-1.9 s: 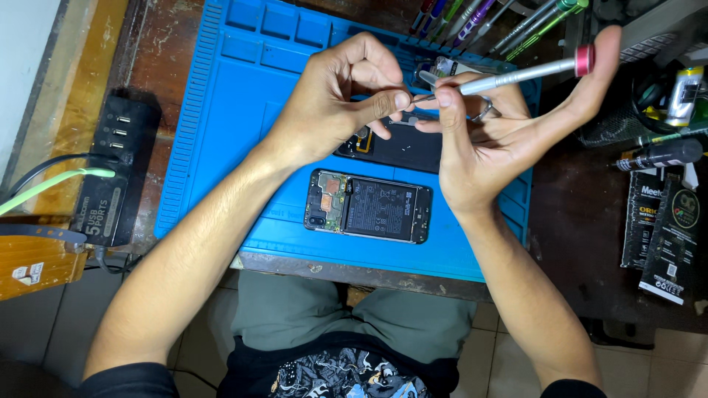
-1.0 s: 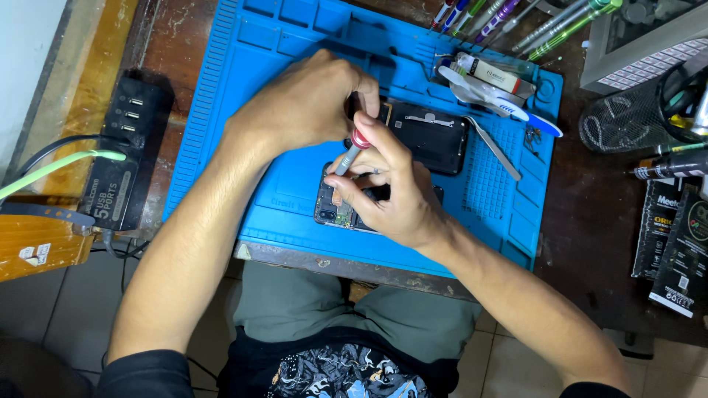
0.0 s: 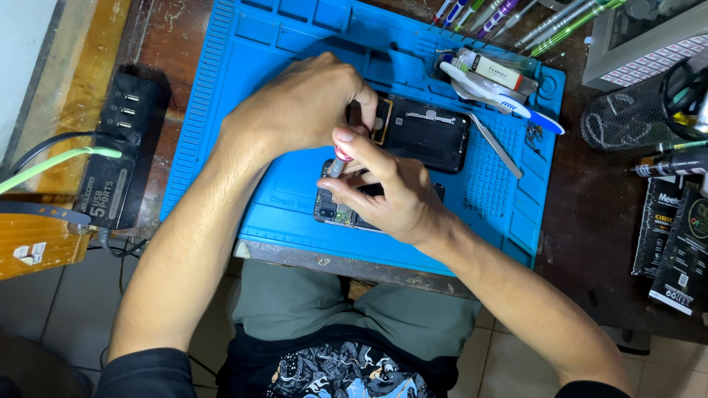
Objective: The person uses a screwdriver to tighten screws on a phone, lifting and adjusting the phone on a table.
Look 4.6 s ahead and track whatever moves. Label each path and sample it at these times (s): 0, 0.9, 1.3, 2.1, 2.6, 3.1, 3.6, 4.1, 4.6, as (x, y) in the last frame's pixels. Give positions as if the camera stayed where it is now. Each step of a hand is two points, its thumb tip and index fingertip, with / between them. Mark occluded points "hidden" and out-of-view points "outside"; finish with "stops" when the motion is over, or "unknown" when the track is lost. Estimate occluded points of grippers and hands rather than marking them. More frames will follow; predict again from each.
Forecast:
left hand: (342, 129)/(362, 139) (330, 134)/(352, 138) (331, 135)/(357, 135) (341, 121)/(349, 135) (344, 123)/(352, 129) (348, 122)/(352, 127) (348, 119)/(353, 120) (351, 100)/(361, 94) (349, 104)/(359, 95)
right hand: (324, 185)/(347, 136) (340, 175)/(347, 137) (324, 173)/(341, 147) (339, 176)/(341, 148) (324, 179)/(339, 154) (322, 177)/(340, 157) (338, 175)/(342, 151) (337, 180)/(341, 154) (325, 179)/(340, 155)

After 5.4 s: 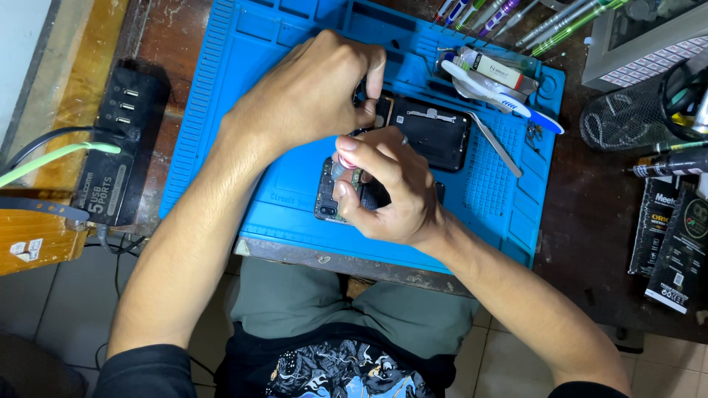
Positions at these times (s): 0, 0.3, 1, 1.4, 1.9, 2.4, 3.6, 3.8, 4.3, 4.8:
silver screwdriver with red cap: (341, 168) (339, 174) (337, 173) (338, 169) (564, 68) (562, 70) (447, 108) (361, 146) (340, 163) (336, 170)
left hand: (353, 107)/(365, 103) (351, 101)/(367, 85) (358, 84)/(382, 74) (365, 89)/(393, 67) (429, 80)/(426, 63) (445, 99)/(445, 79) (413, 82)/(399, 84) (345, 109)/(374, 123) (353, 137)/(363, 142) (353, 120)/(374, 135)
right hand: (341, 177)/(346, 144) (344, 178)/(337, 151) (325, 178)/(334, 153) (323, 173)/(337, 144) (429, 103)/(573, 51) (425, 108)/(568, 50) (392, 128)/(511, 59) (331, 176)/(380, 107) (323, 188)/(346, 129) (321, 192)/(340, 142)

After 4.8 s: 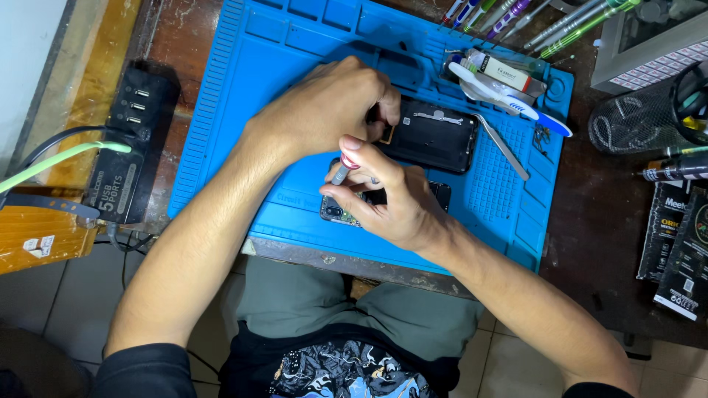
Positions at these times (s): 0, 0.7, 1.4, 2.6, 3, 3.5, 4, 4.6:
silver screwdriver with red cap: (343, 171) (336, 179) (336, 177) (334, 183) stops
left hand: (361, 122)/(381, 136) (362, 122)/(380, 134) (372, 130)/(369, 134) (368, 110)/(385, 96) (365, 108)/(385, 97) (361, 113)/(383, 99) (366, 106)/(381, 95) (380, 97)/(393, 91)
right hand: (328, 192)/(348, 144) (326, 183)/(337, 155) (322, 184)/(337, 151) (336, 184)/(334, 162) (323, 187)/(336, 159) (323, 187)/(338, 160) (323, 186)/(332, 164) (325, 194)/(331, 163)

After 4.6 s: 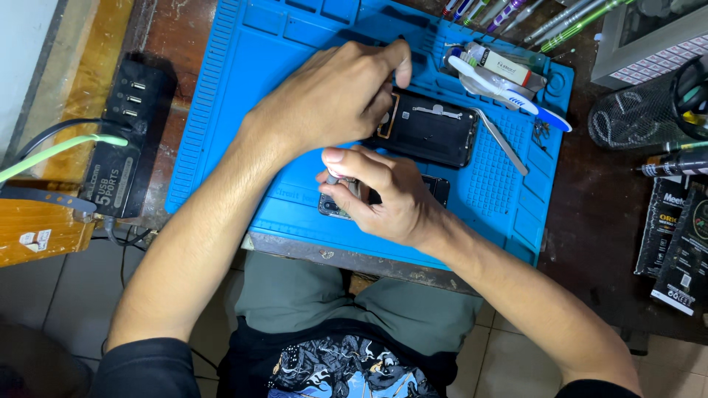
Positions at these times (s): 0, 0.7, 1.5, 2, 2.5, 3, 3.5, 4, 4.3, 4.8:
silver screwdriver with red cap: (333, 177) (468, 125) (555, 75) (546, 73) (377, 151) (350, 171) (349, 172) (348, 181) (344, 183) (342, 187)
left hand: (379, 90)/(392, 84) (416, 100)/(412, 84) (442, 97)/(434, 85) (439, 104)/(435, 89) (373, 119)/(378, 127) (375, 132)/(385, 136) (378, 133)/(384, 134) (373, 108)/(380, 122) (366, 108)/(377, 120) (422, 143)/(412, 140)
right hand: (324, 188)/(329, 156) (408, 125)/(556, 92) (435, 99)/(592, 48) (439, 95)/(591, 40) (343, 183)/(402, 109) (333, 194)/(358, 141) (332, 198)/(355, 143) (334, 189)/(346, 155) (321, 195)/(346, 162) (325, 189)/(344, 171)

